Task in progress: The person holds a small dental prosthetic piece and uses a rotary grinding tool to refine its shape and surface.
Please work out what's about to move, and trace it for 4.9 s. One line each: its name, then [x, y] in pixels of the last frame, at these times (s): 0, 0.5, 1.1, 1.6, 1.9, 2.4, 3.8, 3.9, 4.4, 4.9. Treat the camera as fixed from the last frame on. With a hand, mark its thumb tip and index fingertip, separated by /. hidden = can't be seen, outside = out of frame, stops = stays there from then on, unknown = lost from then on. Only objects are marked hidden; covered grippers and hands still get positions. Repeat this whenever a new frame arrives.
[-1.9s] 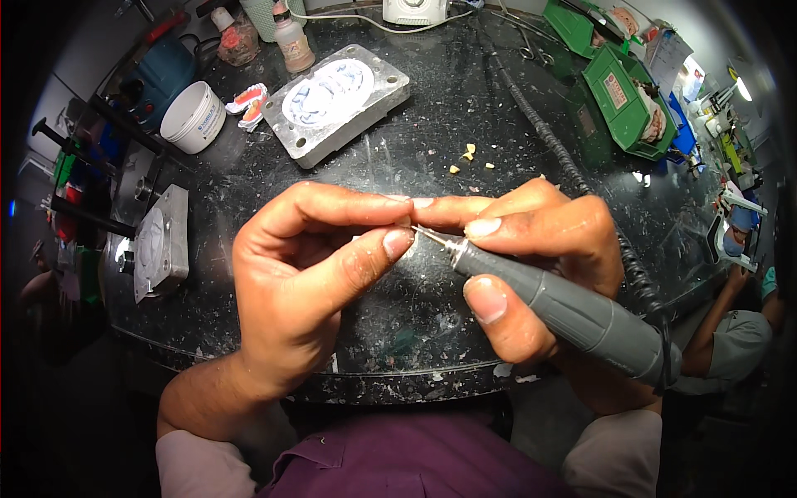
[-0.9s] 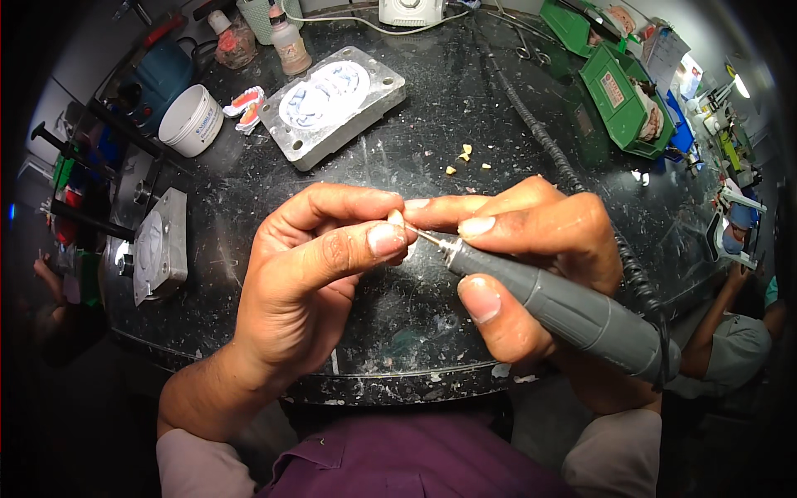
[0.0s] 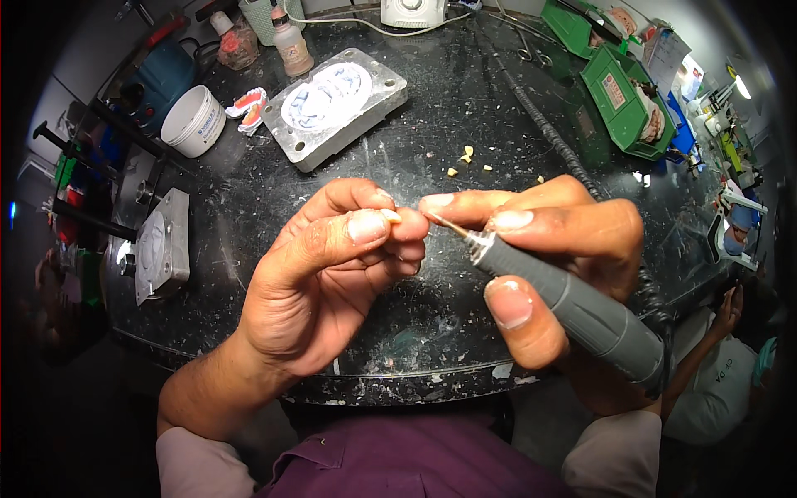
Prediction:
gray rotary grinding handpiece: [573, 308] [554, 315] [562, 302] [639, 202] [680, 157] [645, 133] [609, 207] [566, 244] [572, 243] [551, 270]
small ivory prosthetic tooth: [391, 217] [405, 217] [396, 217] [393, 203] [454, 185] [509, 171] hidden hidden hidden hidden
small ivory prosthetic tooth: [452, 172] [452, 172] [452, 172] [452, 172] [452, 172] [452, 172] [468, 225] [421, 229] [380, 213] [389, 201]
left hand: [343, 218]/[379, 194] [372, 221]/[387, 200] [392, 244]/[360, 180] [390, 223]/[372, 172] [453, 231]/[464, 216] [493, 98]/[451, 101] [424, 155]/[433, 154] [398, 156]/[413, 158] [421, 180]/[425, 167] [391, 190]/[404, 164]
right hand: [489, 291]/[523, 220] [464, 291]/[498, 231] [472, 280]/[500, 216] [581, 131]/[578, 96] [635, 68]/[633, 74] [607, 59]/[614, 73] [529, 137]/[538, 111] [486, 178]/[500, 145] [505, 195]/[513, 151] [465, 223]/[485, 177]

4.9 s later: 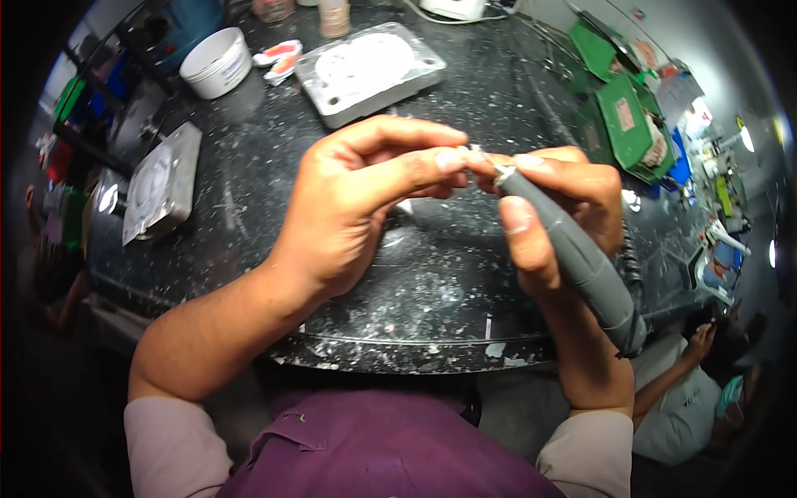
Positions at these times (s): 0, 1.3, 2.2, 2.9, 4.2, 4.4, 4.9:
gray rotary grinding handpiece: [573, 251] [582, 272] [576, 274] [580, 271] [580, 276] [578, 275] [571, 276]
small ivory prosthetic tooth: [474, 152] [456, 168] [460, 172] [461, 168] [454, 181] stops
left hand: [441, 153]/[452, 134] [429, 170]/[450, 144] [433, 173]/[453, 149] [435, 176]/[458, 139] [418, 180]/[451, 146] [421, 183]/[451, 148] [415, 179]/[446, 149]
right hand: [500, 198]/[530, 159] [508, 233]/[558, 183] [502, 228]/[543, 188] [512, 240]/[550, 192] [502, 234]/[542, 193] [501, 234]/[540, 196] [489, 227]/[525, 191]

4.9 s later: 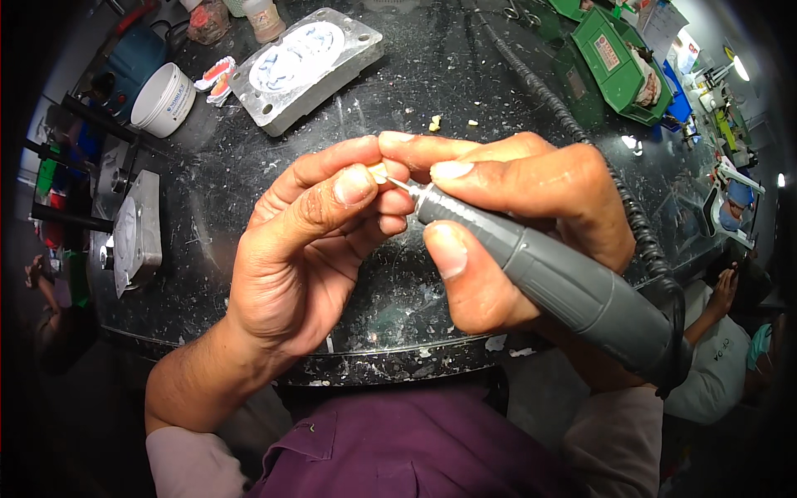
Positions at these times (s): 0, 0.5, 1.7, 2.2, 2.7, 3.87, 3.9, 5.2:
gray rotary grinding handpiece: [548, 271] [547, 270] [548, 281] [549, 286] [545, 282] [549, 288] [547, 286] [549, 278]
left hand: [335, 182]/[375, 134] [338, 183]/[373, 139] [337, 195]/[366, 145] [343, 192]/[364, 148] [345, 192]/[360, 150] stops
right hand: [433, 221]/[460, 170] [434, 215]/[461, 166] [435, 216]/[457, 178] [422, 233]/[456, 193] [428, 220]/[456, 169] [429, 237]/[475, 188] [427, 236]/[472, 187] [432, 218]/[456, 179]

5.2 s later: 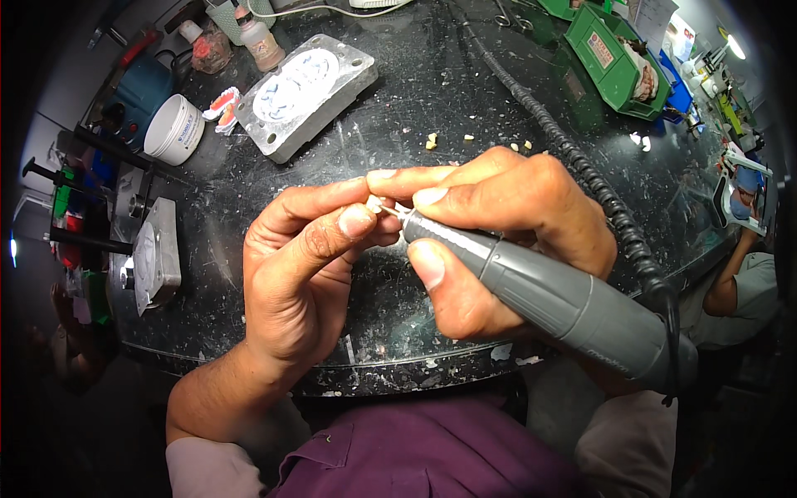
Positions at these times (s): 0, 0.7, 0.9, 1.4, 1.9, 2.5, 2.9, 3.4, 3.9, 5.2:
gray rotary grinding handpiece: [536, 289] [543, 295] [545, 291] [539, 289] [543, 296] [551, 290] [546, 287] [545, 282] [546, 280] [569, 205]
small ivory prosthetic tooth: [374, 203] [377, 202] [377, 202] [375, 202] [374, 199] [380, 207] [377, 207] [377, 203] [380, 205] [377, 181]
right hand: [422, 236]/[437, 200] [428, 242]/[443, 200] [427, 242]/[442, 200] [419, 237]/[433, 204] [432, 247]/[444, 209] [430, 237]/[450, 206] [425, 230]/[442, 203] [425, 229]/[445, 205] [432, 231]/[454, 207] [462, 146]/[477, 99]

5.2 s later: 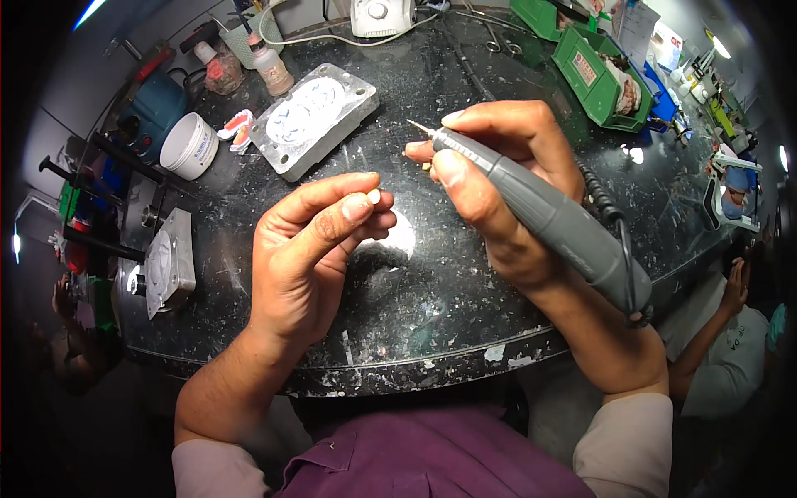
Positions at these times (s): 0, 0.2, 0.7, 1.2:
gray rotary grinding handpiece: [538, 209] [535, 169] [560, 123] [555, 133]
small ivory prosthetic tooth: [374, 195] [380, 196] [393, 198] [393, 198]
left hand: [344, 204]/[361, 175] [380, 209]/[388, 189] [303, 266]/[306, 254] [326, 384]/[321, 385]
right hand: [443, 164]/[456, 124] [451, 123]/[465, 97] [485, 74]/[493, 65] [471, 84]/[470, 69]

